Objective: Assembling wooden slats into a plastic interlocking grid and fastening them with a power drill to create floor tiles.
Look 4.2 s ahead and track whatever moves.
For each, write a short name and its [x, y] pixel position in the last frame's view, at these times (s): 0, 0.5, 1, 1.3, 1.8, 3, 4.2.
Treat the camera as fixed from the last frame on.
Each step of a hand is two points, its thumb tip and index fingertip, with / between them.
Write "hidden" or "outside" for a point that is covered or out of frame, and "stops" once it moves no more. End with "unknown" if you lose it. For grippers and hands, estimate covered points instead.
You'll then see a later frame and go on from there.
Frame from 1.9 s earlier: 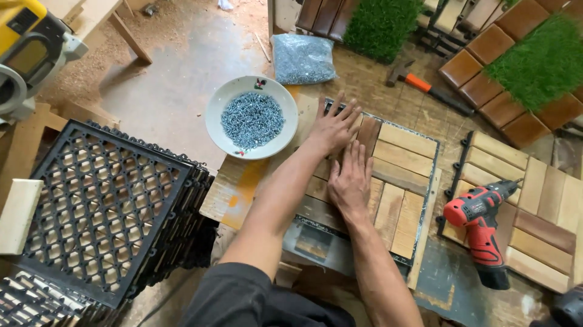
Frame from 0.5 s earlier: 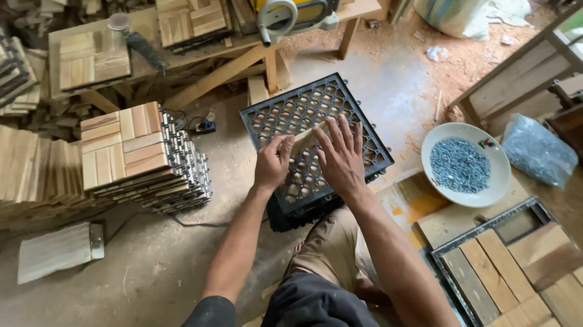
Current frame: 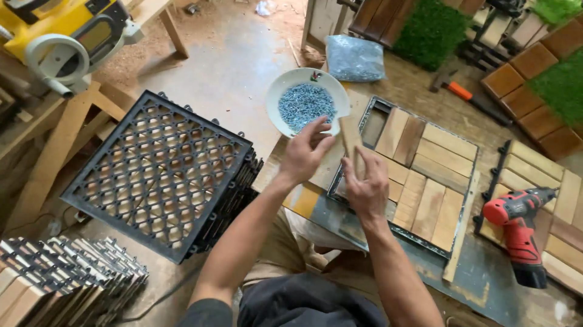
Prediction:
light wooden slat: [352, 144] [371, 131] [387, 120] [394, 118] [388, 111] [378, 125] [378, 125]
left hand: [334, 139]/[326, 118] [385, 117]/[386, 109] [394, 126]/[370, 112] [407, 127]/[374, 113] [381, 120]/[365, 114] [382, 158]/[377, 135] [372, 222]/[371, 174]
right hand: [344, 160]/[357, 147] [361, 153]/[378, 132] [371, 140]/[390, 133] [381, 137]/[404, 125] [374, 141]/[394, 123] [365, 197]/[380, 172] [419, 241]/[454, 224]

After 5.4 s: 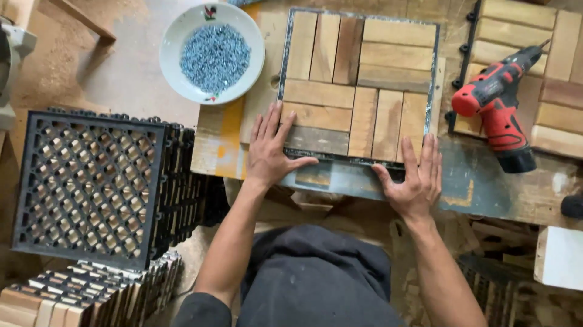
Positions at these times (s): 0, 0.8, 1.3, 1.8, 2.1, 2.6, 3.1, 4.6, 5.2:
left hand: [320, 163]/[294, 113] [319, 164]/[292, 113] [318, 163]/[291, 112] [320, 161]/[291, 109] [318, 161]/[291, 108] [319, 164]/[293, 113] [320, 160]/[292, 110] [317, 159]/[288, 107] [317, 175]/[286, 116]
right hand: [372, 166]/[404, 138] [371, 171]/[404, 137] [370, 170]/[402, 135] [371, 169]/[405, 135] [372, 170]/[405, 133] [370, 170]/[403, 139] [369, 167]/[402, 134] [370, 169]/[402, 132] [379, 180]/[403, 147]

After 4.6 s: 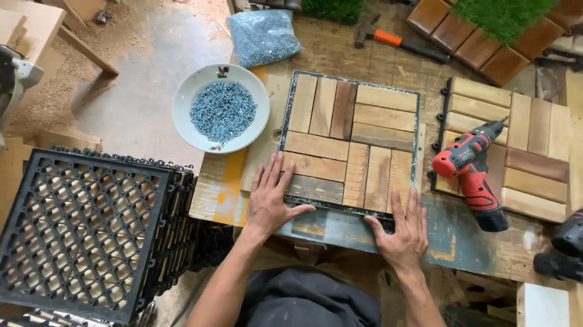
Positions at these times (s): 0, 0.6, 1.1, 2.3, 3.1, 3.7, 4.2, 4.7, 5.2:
black plastic grid: [82, 233] [82, 233] [82, 233] [82, 233] [87, 225] [62, 89] [265, 109] [348, 150] [348, 148]
left hand: [317, 209]/[294, 161] [317, 224]/[293, 170] [334, 170]/[302, 118] [333, 214]/[328, 174] [114, 311]/[78, 320] [61, 253]/outside [239, 186]/[231, 170] [307, 163]/[299, 146] [301, 145]/[287, 128]
right hand: [366, 221]/[395, 190] [374, 232]/[396, 204] [371, 175]/[395, 147] [342, 218]/[352, 182] [155, 192]/[150, 174] [187, 184]/[179, 157] [379, 191]/[407, 157] [427, 217]/[437, 197] [399, 214]/[416, 200]

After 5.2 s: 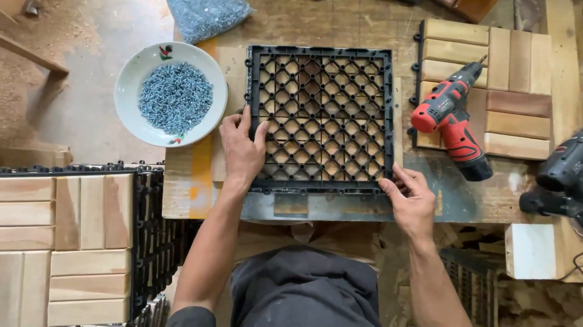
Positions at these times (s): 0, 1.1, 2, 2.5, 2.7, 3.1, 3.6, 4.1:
red and black cordless drill: [448, 116] [448, 116] [448, 116] [450, 110] [448, 107] [449, 107] [461, 126] [369, 206]
left hand: [266, 123]/[248, 106] [335, 101]/[312, 69] [311, 141]/[292, 103] [185, 105]/[164, 93] [188, 100]/[181, 93] [183, 92]/[178, 86] [177, 90]/[173, 90] [166, 92]/[160, 87]
right hand: [381, 181]/[396, 164] [339, 99]/[370, 75] [338, 128]/[357, 95] [447, 140]/[459, 107] [431, 130]/[475, 86] [428, 118]/[477, 77] [437, 142]/[490, 96] [359, 223]/[374, 164]

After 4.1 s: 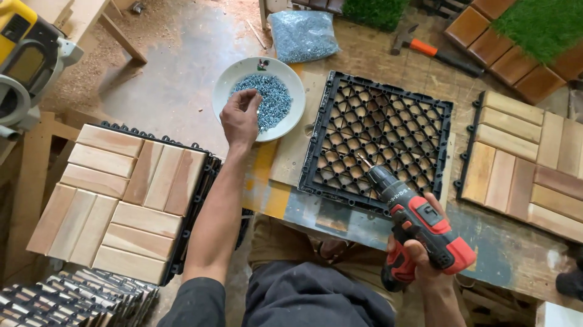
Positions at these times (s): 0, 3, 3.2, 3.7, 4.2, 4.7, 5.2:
black plastic grid: [378, 144] [389, 122] [385, 116] stops
red and black cordless drill: [421, 232] [513, 243] [491, 212] [415, 141] [380, 122] [364, 149] [454, 165]
square tray of wooden slats: [378, 145] [389, 123] [385, 118] stops
small silver screw: [255, 94] [411, 160] [387, 152] [328, 148] hidden hidden hidden
left hand: [259, 96]/[255, 91] [395, 150]/[401, 111] [356, 172]/[363, 119] [333, 180]/[350, 126] [331, 180]/[348, 125] [331, 180]/[348, 125] [275, 108]/[270, 105]
right hand: [411, 243]/[431, 196] [504, 239]/[503, 208] [479, 210]/[470, 198] [390, 153]/[383, 135] [353, 149]/[348, 134] [348, 175]/[338, 135] [445, 161]/[432, 155]

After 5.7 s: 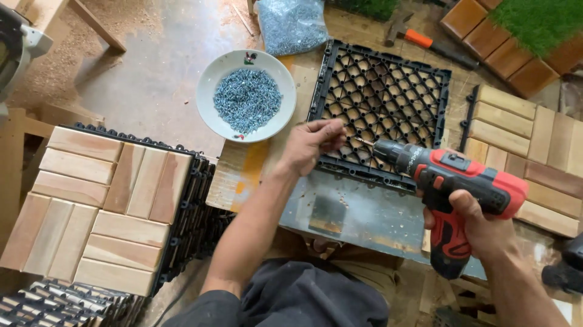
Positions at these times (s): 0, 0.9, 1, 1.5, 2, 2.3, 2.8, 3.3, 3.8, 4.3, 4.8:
red and black cordless drill: [455, 188] [464, 180] [458, 173] [422, 137] [416, 150] [474, 182] [477, 215] [481, 222] [494, 196] [457, 159] [437, 163]
small silver screw: [350, 135] [371, 159] [367, 159] hidden hidden hidden hidden hidden hidden hidden hidden
small silver screw: hidden hidden hidden hidden hidden hidden hidden [384, 151] [394, 159] [383, 155] hidden
left hand: [336, 127]/[340, 123] [367, 172]/[358, 123] [366, 178]/[357, 123] [365, 182]/[356, 123] [363, 180]/[355, 124] [271, 107]/[260, 97] [274, 102]/[272, 101] [376, 147]/[383, 149] [379, 152]/[372, 122] [375, 177]/[372, 127] [373, 178]/[370, 127]
right hand: [455, 195]/[431, 188] [438, 190]/[433, 171] [429, 182]/[420, 154] [393, 164]/[381, 143] [395, 181]/[389, 138] [444, 191]/[442, 182] [465, 216]/[453, 207] [469, 232]/[451, 214] [466, 201]/[469, 185] [421, 177]/[421, 166] [416, 188]/[402, 146]

